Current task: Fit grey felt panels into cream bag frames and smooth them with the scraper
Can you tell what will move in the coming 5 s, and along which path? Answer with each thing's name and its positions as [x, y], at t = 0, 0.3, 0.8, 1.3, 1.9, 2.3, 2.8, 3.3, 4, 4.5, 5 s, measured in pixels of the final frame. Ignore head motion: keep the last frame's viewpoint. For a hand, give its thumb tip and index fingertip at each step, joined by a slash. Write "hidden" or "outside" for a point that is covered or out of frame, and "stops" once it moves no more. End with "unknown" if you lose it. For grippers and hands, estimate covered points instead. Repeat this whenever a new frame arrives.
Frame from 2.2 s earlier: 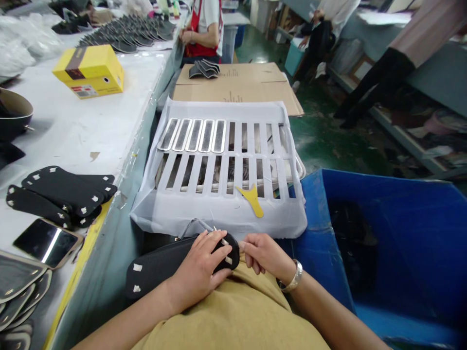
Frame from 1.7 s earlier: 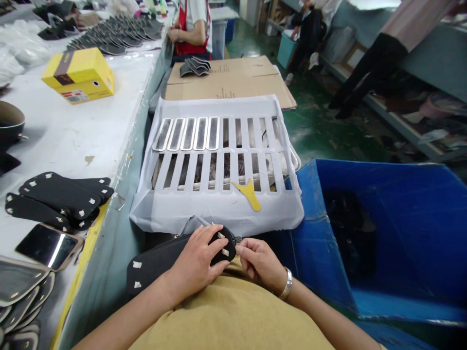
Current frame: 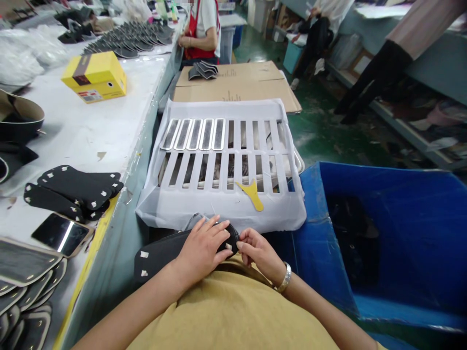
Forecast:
left hand: [229, 249]/[230, 238] [226, 248]/[228, 224] [224, 248]/[228, 224] [211, 247]/[221, 221] [222, 258]/[224, 237] [225, 257]/[224, 238] [228, 255]/[225, 238] [226, 253]/[225, 238] [225, 253]/[223, 234] [226, 254]/[222, 233] [226, 253]/[226, 233]
right hand: [238, 243]/[242, 240] [236, 245]/[241, 238] [238, 243]/[232, 226] [236, 244]/[227, 227] [235, 244]/[226, 229] [235, 244]/[225, 228] [239, 240]/[230, 223] [237, 237]/[233, 225] [232, 236]/[236, 241] stops

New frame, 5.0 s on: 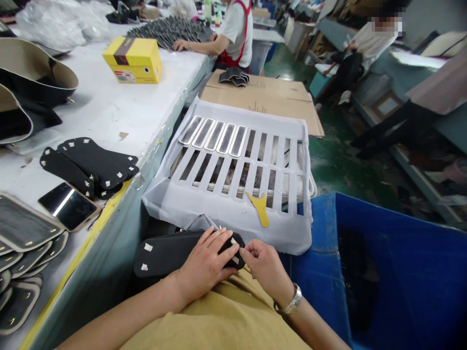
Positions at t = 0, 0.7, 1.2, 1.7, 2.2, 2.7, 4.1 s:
black bag with cream lining and oval base panel: [190, 253] [191, 256] [190, 257] [191, 256] [184, 256] [182, 256] [169, 254]
left hand: [234, 267]/[238, 247] [231, 271]/[236, 250] [225, 272]/[233, 246] [163, 277]/[174, 240] [127, 267]/[132, 252] [122, 265]/[123, 265] [127, 257]/[138, 241]
right hand: [242, 248]/[246, 260] [246, 258]/[238, 243] [223, 275]/[223, 232] [210, 282]/[211, 236] [196, 284]/[201, 234] [171, 281]/[172, 237] [158, 273]/[147, 244]

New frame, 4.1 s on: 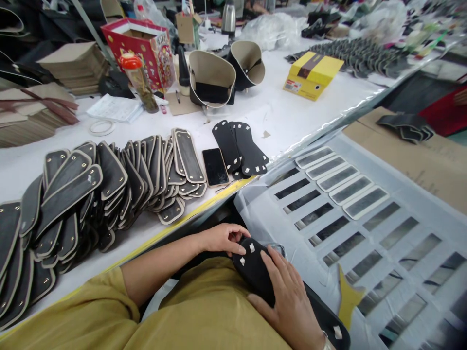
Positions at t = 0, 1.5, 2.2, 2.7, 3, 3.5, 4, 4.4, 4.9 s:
black bag with cream lining and oval base panel: [283, 288] [288, 289] [287, 294] [282, 291] [279, 290] [287, 299] [292, 297] [293, 306] [294, 308]
left hand: [247, 252]/[249, 240] [255, 245]/[259, 243] [262, 298]/[280, 265] [252, 285]/[275, 262] [250, 285]/[274, 263] [291, 332]/[310, 286] [319, 324]/[335, 308] [318, 346]/[337, 314] outside/[349, 336]
right hand: [256, 287]/[262, 254] [291, 273]/[294, 281] [284, 318]/[295, 281] [285, 318]/[293, 282] [285, 318]/[293, 284] [329, 346]/[341, 308] outside/[346, 328] outside/[351, 339] outside/[357, 344]

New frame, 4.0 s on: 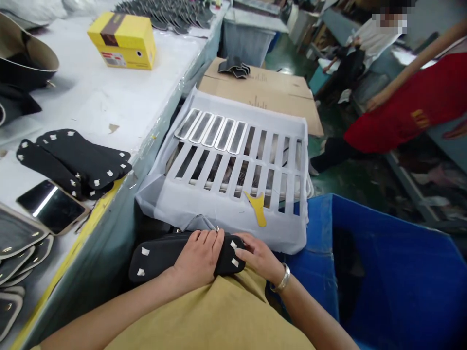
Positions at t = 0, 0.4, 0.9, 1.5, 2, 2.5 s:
black bag with cream lining and oval base panel: [188, 257] [189, 263] [189, 264] [187, 265] [184, 268] [177, 270]
left hand: [216, 253]/[223, 232] [221, 267]/[224, 234] [220, 285]/[224, 246] [184, 289]/[186, 257] [165, 307]/[173, 278] [126, 323]/[136, 286]
right hand: [236, 251]/[231, 239] [251, 246]/[236, 242] [241, 261]/[238, 242] [203, 288]/[201, 257] [195, 294]/[183, 279] [223, 290]/[210, 275]

